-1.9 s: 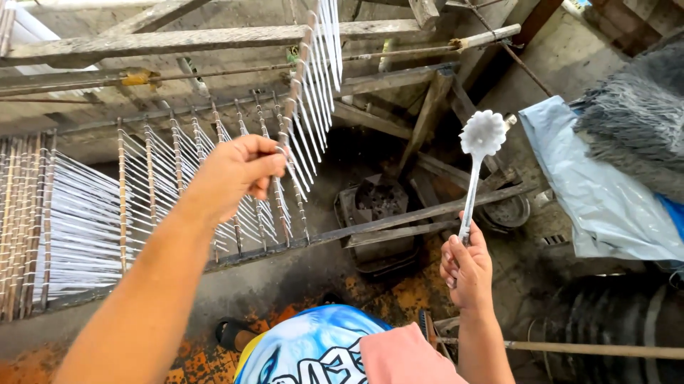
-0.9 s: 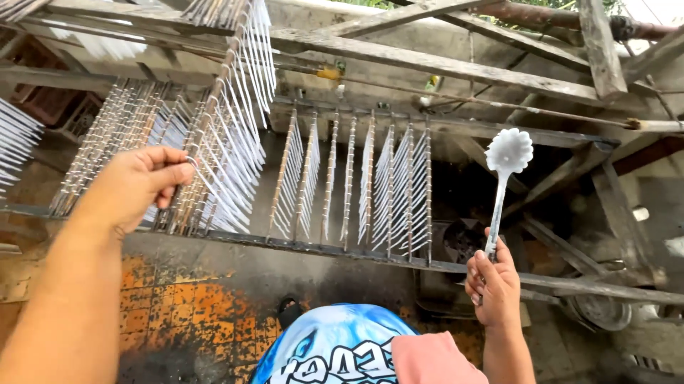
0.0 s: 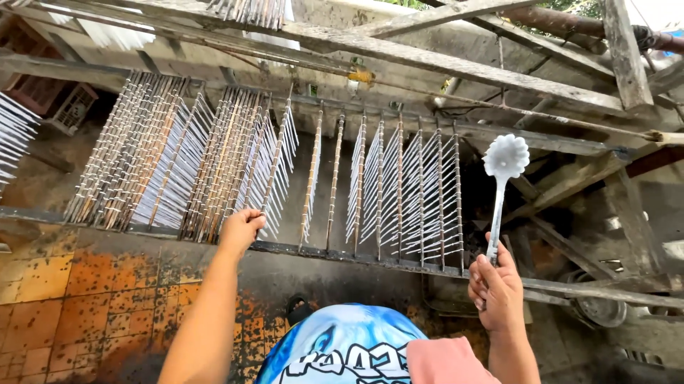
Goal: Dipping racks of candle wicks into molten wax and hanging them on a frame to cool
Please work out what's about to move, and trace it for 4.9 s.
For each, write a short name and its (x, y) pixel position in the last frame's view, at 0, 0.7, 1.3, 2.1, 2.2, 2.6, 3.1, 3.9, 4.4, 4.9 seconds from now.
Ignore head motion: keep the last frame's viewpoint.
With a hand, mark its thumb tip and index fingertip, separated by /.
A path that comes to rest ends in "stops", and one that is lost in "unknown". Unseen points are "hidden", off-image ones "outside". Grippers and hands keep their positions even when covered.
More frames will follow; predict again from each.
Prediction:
wax-coated metal ladle: (499, 199) (494, 199) (484, 195) (432, 177) (417, 155) (269, 72) outside hidden hidden hidden
wooden rod of candle wicks: (277, 158) (277, 172) (291, 176) (291, 176) (291, 176) (291, 176) hidden hidden hidden hidden
wooden rod of candle wicks: (174, 158) (174, 158) (174, 158) (133, 102) (87, 78) outside hidden hidden hidden hidden
left hand: (264, 219)/(266, 218) (267, 224)/(265, 225) (206, 203)/(204, 205) (117, 169)/(125, 166) (69, 161)/(73, 154) outside unknown
right hand: (481, 258)/(486, 235) (478, 254)/(483, 231) (468, 251)/(475, 229) (418, 239)/(440, 204) (407, 220)/(421, 182) (290, 112)/(276, 114) outside outside outside outside

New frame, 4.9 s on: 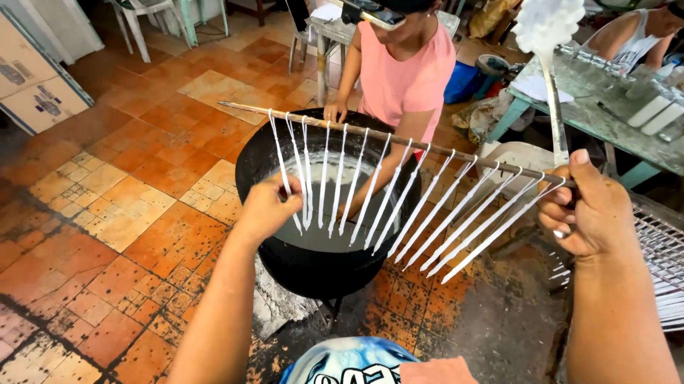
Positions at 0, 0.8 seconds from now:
wax-coated metal ladle: (555, 105) (540, 100)
left hand: (298, 200)/(299, 195) (290, 263)/(291, 249)
right hand: (578, 149)/(570, 188) (567, 135)/(556, 173)

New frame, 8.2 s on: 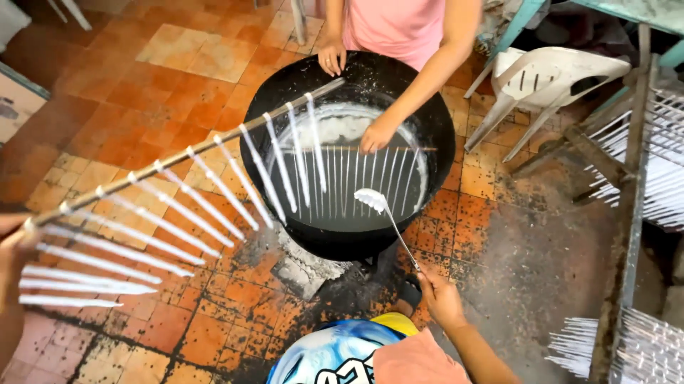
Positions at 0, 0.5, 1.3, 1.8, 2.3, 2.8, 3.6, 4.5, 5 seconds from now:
wax-coated metal ladle: (394, 229) (488, 268) (582, 299) (550, 280) (537, 274) (530, 273) (570, 177) outside outside
wooden rod of candle wicks: (176, 158) (305, 67) (355, 95) (346, 165) (340, 170) (341, 168) (347, 127) (364, 48) (369, 33)
left hand: (23, 230)/(41, 223) (175, 95)/(169, 93) (296, 108)/(294, 104) (314, 171)/(312, 171) (317, 170)/(315, 173) (318, 171)/(317, 174) (314, 130)/(310, 132) (297, 52)/(293, 59) (299, 51)/(293, 22)
right hand: (420, 277)/(416, 264) (482, 316)/(478, 302) (552, 336)/(551, 325) (523, 319)/(523, 309) (508, 304)/(509, 297) (499, 302)/(500, 297) (532, 204)/(533, 191) (567, 18)/(541, 67) outside/(556, 41)

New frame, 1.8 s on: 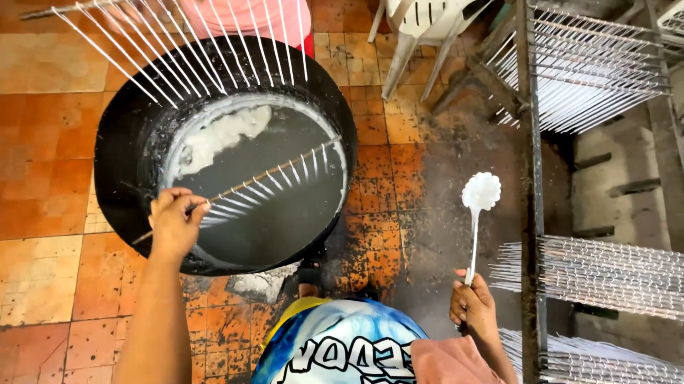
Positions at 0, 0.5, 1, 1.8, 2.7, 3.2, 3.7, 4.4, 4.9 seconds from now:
wax-coated metal ladle: (473, 240) (461, 238) (455, 238) (467, 146) outside outside outside (461, 238) (454, 285)
wooden rod of candle wicks: (244, 185) (248, 177) (251, 172) (222, 150) (146, 107) (136, 89) (179, 108) (243, 191) (255, 183)
left hand: (207, 206)/(206, 204) (222, 187)/(221, 190) (226, 184)/(227, 187) (179, 169)/(177, 170) (39, 142)/(45, 149) (33, 149)/outside (123, 130)/(117, 116) (227, 204)/(227, 200) (244, 189)/(244, 191)
right hand: (458, 284)/(456, 275) (442, 276)/(442, 268) (435, 277)/(435, 270) (438, 184)/(437, 166) outside/(392, 62) outside/(397, 30) (414, 11)/(366, 24) (452, 258)/(444, 278) (424, 334)/(440, 313)

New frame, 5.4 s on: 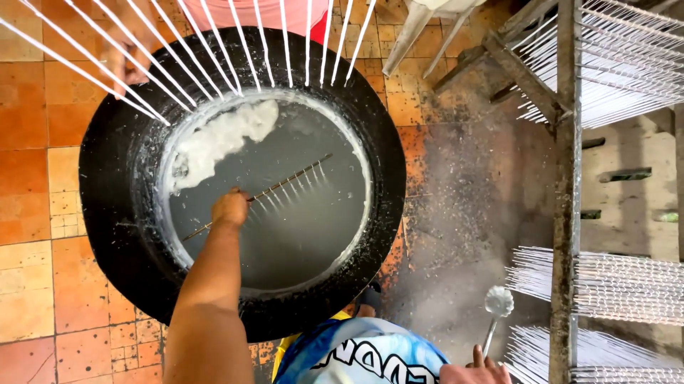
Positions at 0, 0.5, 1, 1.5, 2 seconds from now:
wax-coated metal ladle: (491, 331) (472, 304) (466, 256) stops
wooden rod of candle wicks: (260, 195) (252, 202) (235, 167) (244, 195) (235, 218)
left hand: (250, 203)/(252, 201) (239, 216)/(240, 213) (197, 203)/(183, 202) (211, 237)/(197, 219) (206, 253)/(193, 242)
right hand: outside (444, 338)/(460, 313) (456, 276)/(452, 281) (474, 293)/(462, 273) (471, 295)/(458, 271)

